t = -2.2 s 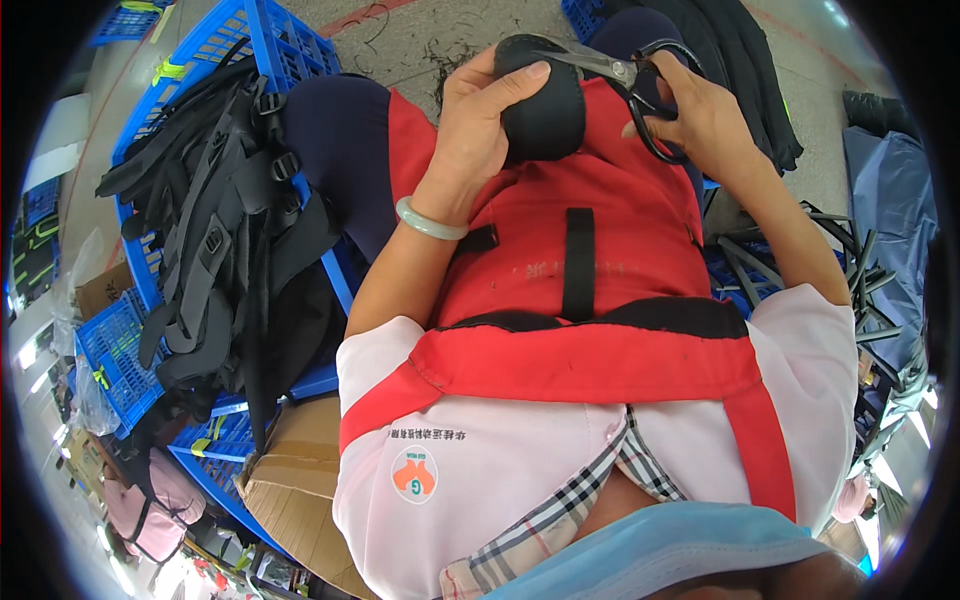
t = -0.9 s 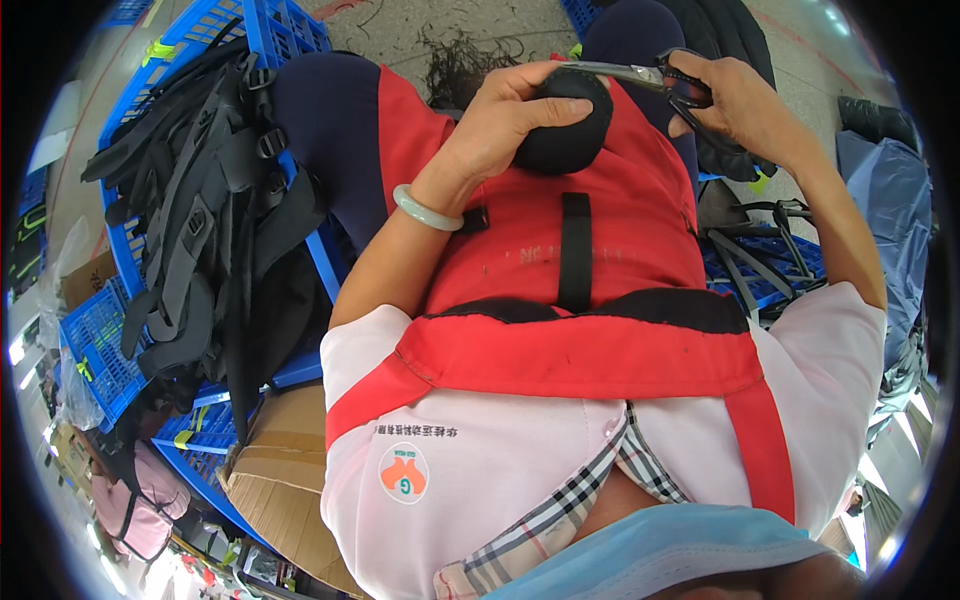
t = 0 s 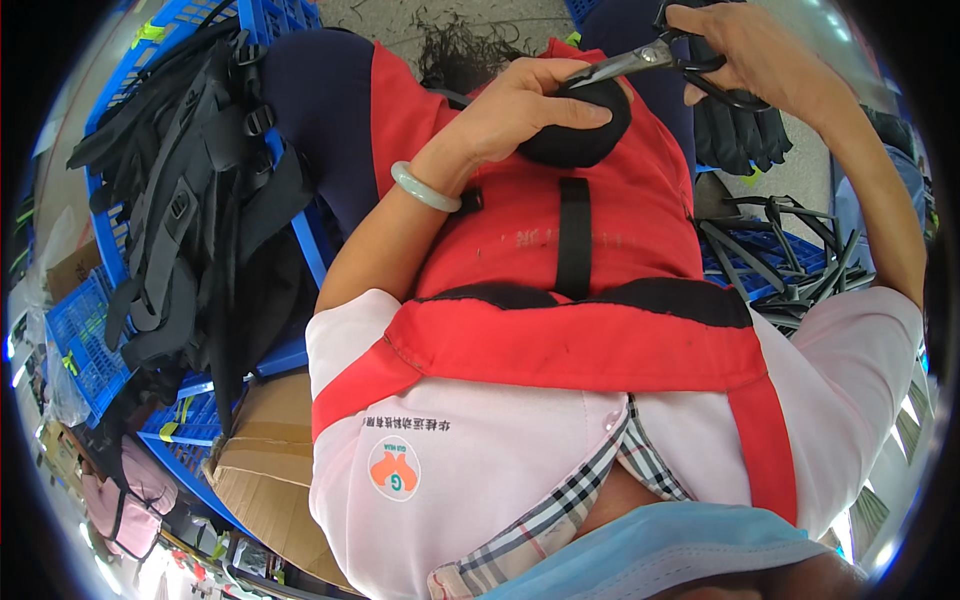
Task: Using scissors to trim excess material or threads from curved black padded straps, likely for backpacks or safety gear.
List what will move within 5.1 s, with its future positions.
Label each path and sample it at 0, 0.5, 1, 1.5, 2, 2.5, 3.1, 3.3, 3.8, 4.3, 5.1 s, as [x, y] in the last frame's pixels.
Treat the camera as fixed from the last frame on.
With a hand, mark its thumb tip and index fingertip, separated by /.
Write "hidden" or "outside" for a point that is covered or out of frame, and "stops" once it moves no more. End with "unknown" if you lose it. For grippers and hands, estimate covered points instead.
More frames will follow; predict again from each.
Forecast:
black-handled scissors: [654, 55] [633, 50] [659, 35] [658, 57] outside outside outside [551, 7] [534, 39] [534, 41] [510, 45]
curved black padded strap: [578, 123] [580, 126] [560, 95] [568, 98] [539, 35] outside outside outside outside outside outside
left hand: [603, 119]/[617, 100] [606, 121]/[618, 102] [581, 81]/[590, 57] [588, 86]/[594, 64] [551, 9]/outside outside outside outside [444, 16]/outside [449, 14]/outside [442, 35]/[426, 11]
right hand: [667, 83]/[672, 21] [694, 55]/[682, 9] [696, 98]/[691, 33] [677, 102]/[684, 56] [546, 41]/[548, 20] outside [535, 13]/[540, 10] [565, 74]/[565, 23] [558, 108]/[560, 58] [545, 98]/[554, 63] [518, 106]/[532, 64]

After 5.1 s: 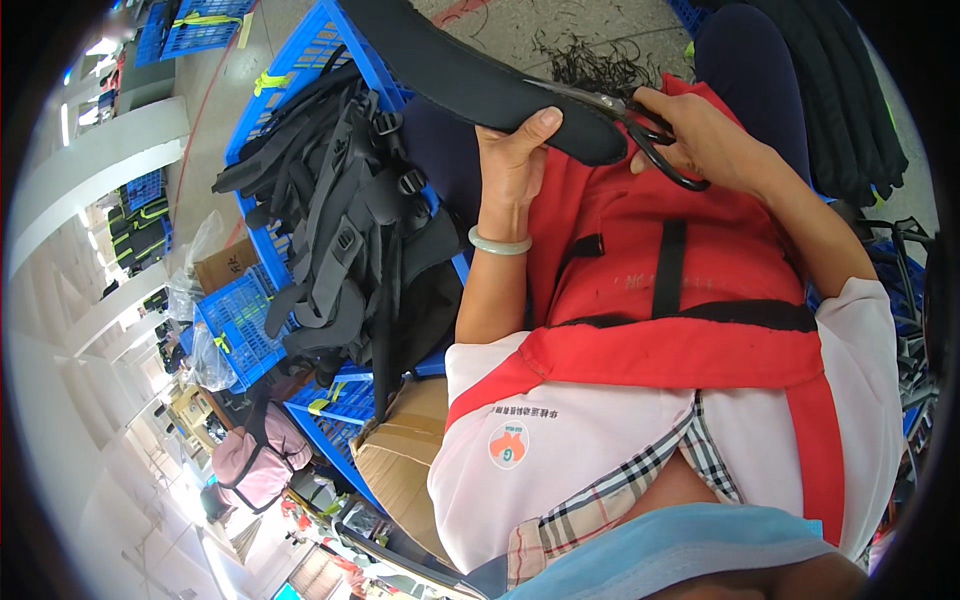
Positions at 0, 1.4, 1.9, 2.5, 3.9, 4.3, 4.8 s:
curved black padded strap: [450, 75] [441, 90] [435, 93] [448, 93] [433, 65] [402, 64] [452, 66]
left hand: [554, 114]/[534, 90] [542, 126]/[518, 97] [547, 128]/[523, 106] [528, 124]/[514, 99] [518, 111]/[509, 94] [545, 112]/[523, 93] [567, 117]/[549, 97]
right hand: [633, 175]/[644, 122] [628, 188]/[627, 122] [635, 173]/[632, 125] [643, 171]/[633, 111] [644, 141]/[643, 114] [638, 142]/[630, 100] [631, 136]/[633, 110]

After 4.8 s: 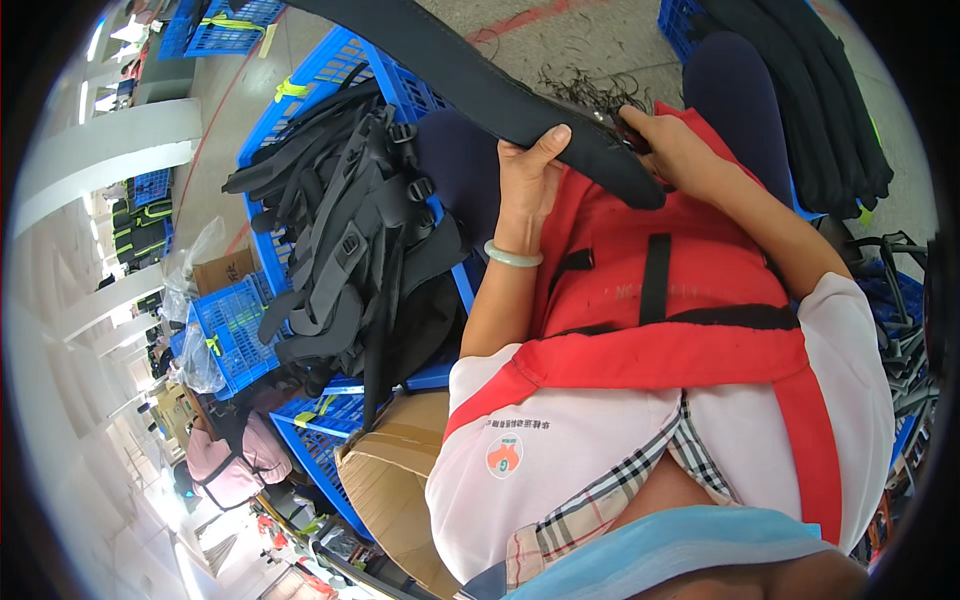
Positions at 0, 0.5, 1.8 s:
black-handled scissors: [617, 132] [652, 71] [822, 100]
curved black padded strap: [468, 79] [511, 73] [792, 93]
left hand: [566, 130]/[551, 112] [578, 125]/[568, 108] [639, 134]/[648, 126]
right hand: [624, 153]/[625, 129] [636, 106]/[653, 98] [810, 105]/[824, 107]

